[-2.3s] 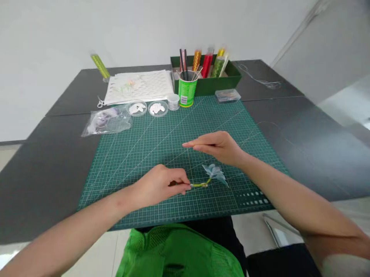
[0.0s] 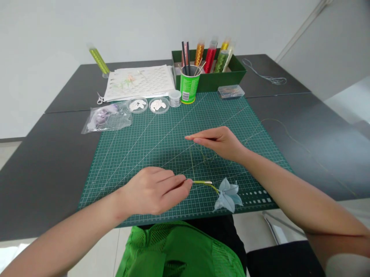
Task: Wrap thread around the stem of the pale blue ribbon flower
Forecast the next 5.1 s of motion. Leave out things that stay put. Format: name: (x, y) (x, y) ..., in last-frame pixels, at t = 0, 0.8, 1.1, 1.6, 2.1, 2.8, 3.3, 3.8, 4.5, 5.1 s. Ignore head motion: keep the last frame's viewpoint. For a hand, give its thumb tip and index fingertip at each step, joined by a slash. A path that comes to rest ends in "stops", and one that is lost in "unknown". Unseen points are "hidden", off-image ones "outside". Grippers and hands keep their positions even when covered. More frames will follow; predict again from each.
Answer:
pale blue ribbon flower with green stem: (223, 193) (193, 136) (180, 123) (180, 122) (185, 125) (203, 161) (219, 180) (184, 122) (200, 161) (216, 175)
thin green thread: (191, 159) (177, 155) (175, 158) (210, 147) (177, 155) (189, 155) (191, 162) (176, 154) (188, 159) (188, 161)
left hand: (186, 186)/(190, 186) (167, 150)/(165, 150) (163, 142)/(163, 139) (165, 143)/(168, 137) (169, 147)/(173, 141) (182, 169)/(181, 171) (191, 187)/(189, 185) (161, 147)/(162, 145) (176, 167)/(172, 168) (180, 178)/(183, 176)
right hand: (193, 141)/(185, 138) (187, 165)/(179, 164) (187, 171)/(179, 168) (216, 114)/(213, 117) (181, 164)/(174, 159) (201, 154)/(189, 152) (192, 146)/(183, 144) (185, 165)/(179, 164) (200, 161)/(188, 158) (189, 152)/(183, 151)

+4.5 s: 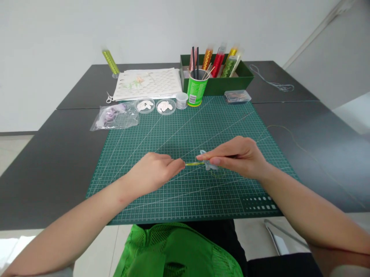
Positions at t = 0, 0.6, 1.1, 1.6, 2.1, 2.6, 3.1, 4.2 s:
pale blue ribbon flower with green stem: (205, 163) (221, 177) (202, 138) (195, 128) (192, 124) (190, 125) (203, 148) (213, 153)
thin green thread: (195, 159) (193, 162) (187, 162) (209, 149) (182, 159) (188, 166) (199, 161) (188, 162)
left hand: (181, 167)/(177, 168) (186, 178)/(188, 177) (178, 158)/(183, 148) (176, 152)/(181, 147) (174, 150)/(178, 143) (174, 147)/(176, 141) (184, 162)/(181, 161) (177, 165)/(184, 160)
right hand: (207, 162)/(195, 159) (195, 153)/(188, 152) (196, 170)/(190, 170) (209, 127)/(209, 120) (192, 172)/(182, 170) (201, 182)/(192, 184) (212, 166)/(201, 165) (192, 165)/(188, 162)

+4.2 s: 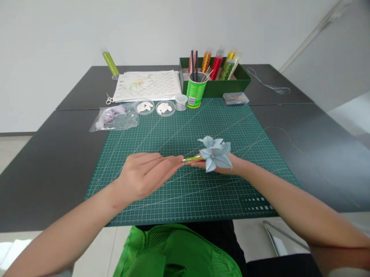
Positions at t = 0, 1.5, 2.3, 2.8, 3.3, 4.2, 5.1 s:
pale blue ribbon flower with green stem: (212, 155) (224, 188) (215, 178) (215, 181) (221, 177) (213, 158) (196, 133)
thin green thread: (188, 163) (195, 165) (198, 164) (199, 162) (196, 162) (218, 197) (182, 159)
left hand: (177, 166)/(184, 161) (187, 186)/(192, 182) (193, 186)/(191, 185) (194, 185)/(191, 186) (192, 186)/(191, 182) (182, 168)/(190, 159) (176, 153)/(180, 149)
right hand: (191, 166)/(188, 163) (196, 151)/(189, 149) (206, 153)/(197, 152) (207, 150)/(198, 148) (200, 149)/(192, 148) (196, 174)/(193, 172) (185, 174)/(177, 163)

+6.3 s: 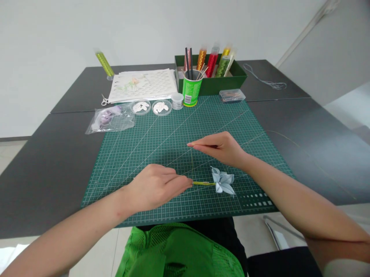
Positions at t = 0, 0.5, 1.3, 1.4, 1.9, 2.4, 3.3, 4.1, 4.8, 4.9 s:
pale blue ribbon flower with green stem: (219, 182) (214, 176) (211, 188) (212, 190) (216, 174) (221, 186) (204, 155) (183, 131) (188, 140) (188, 140)
thin green thread: (193, 162) (193, 160) (197, 158) (198, 158) (194, 159) (192, 164) (221, 131) (212, 137) (225, 127) (228, 125)
left hand: (189, 187)/(187, 183) (190, 186)/(188, 185) (191, 184)/(189, 191) (190, 183)/(189, 190) (191, 185)/(190, 184) (189, 185)/(188, 184) (179, 163)/(184, 159) (166, 144)/(168, 141) (168, 149)/(171, 145) (168, 149)/(172, 145)
right hand: (194, 148)/(186, 147) (198, 143)/(189, 142) (205, 144)/(194, 142) (205, 143)/(195, 142) (198, 142)/(190, 140) (193, 150)/(186, 149) (219, 109)/(219, 109) (253, 92)/(252, 110) (275, 78)/(250, 93) (281, 76)/(256, 93)

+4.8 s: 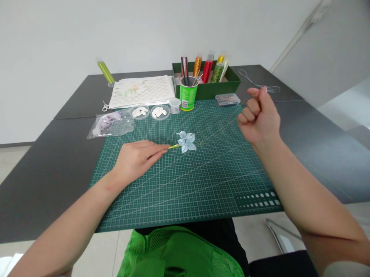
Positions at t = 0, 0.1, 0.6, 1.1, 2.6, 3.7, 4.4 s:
pale blue ribbon flower with green stem: (184, 142) (185, 143) (176, 126) (180, 129) (204, 158) (204, 164) (216, 184)
thin green thread: (220, 130) (224, 128) (202, 144) (192, 150) hidden (190, 158) (189, 163)
left hand: (165, 152)/(169, 148) (165, 152)/(170, 148) (165, 147)/(167, 141) (167, 148)/(169, 142) (171, 167)/(173, 163) (183, 177)/(181, 177) (182, 184)/(185, 183)
right hand: (262, 84)/(242, 98) (270, 82)/(248, 97) (191, 139)/(186, 119) (184, 165)/(174, 166) unknown

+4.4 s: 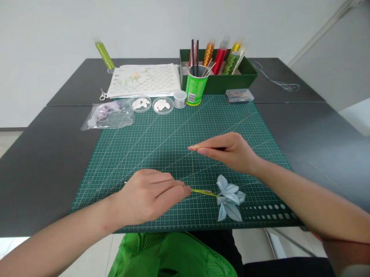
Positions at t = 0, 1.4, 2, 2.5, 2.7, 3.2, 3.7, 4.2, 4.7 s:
pale blue ribbon flower with green stem: (225, 198) (208, 160) (184, 131) (216, 187) (222, 195) (224, 193) (200, 149) (190, 137) (192, 135)
thin green thread: (193, 168) (184, 170) (189, 184) (196, 168) (195, 164) (191, 164) (190, 162) (188, 159) (216, 154)
left hand: (184, 193)/(187, 192) (174, 166)/(180, 160) (163, 146)/(163, 142) (189, 189)/(186, 189) (190, 193)/(189, 194) (186, 189)/(188, 188) (171, 161)/(173, 161) (170, 154)/(174, 149) (173, 156)/(175, 151)
right hand: (196, 152)/(187, 149) (192, 180)/(188, 179) (208, 215)/(194, 214) (207, 159)/(194, 154) (199, 148)/(188, 143) (195, 151)/(186, 148) unknown

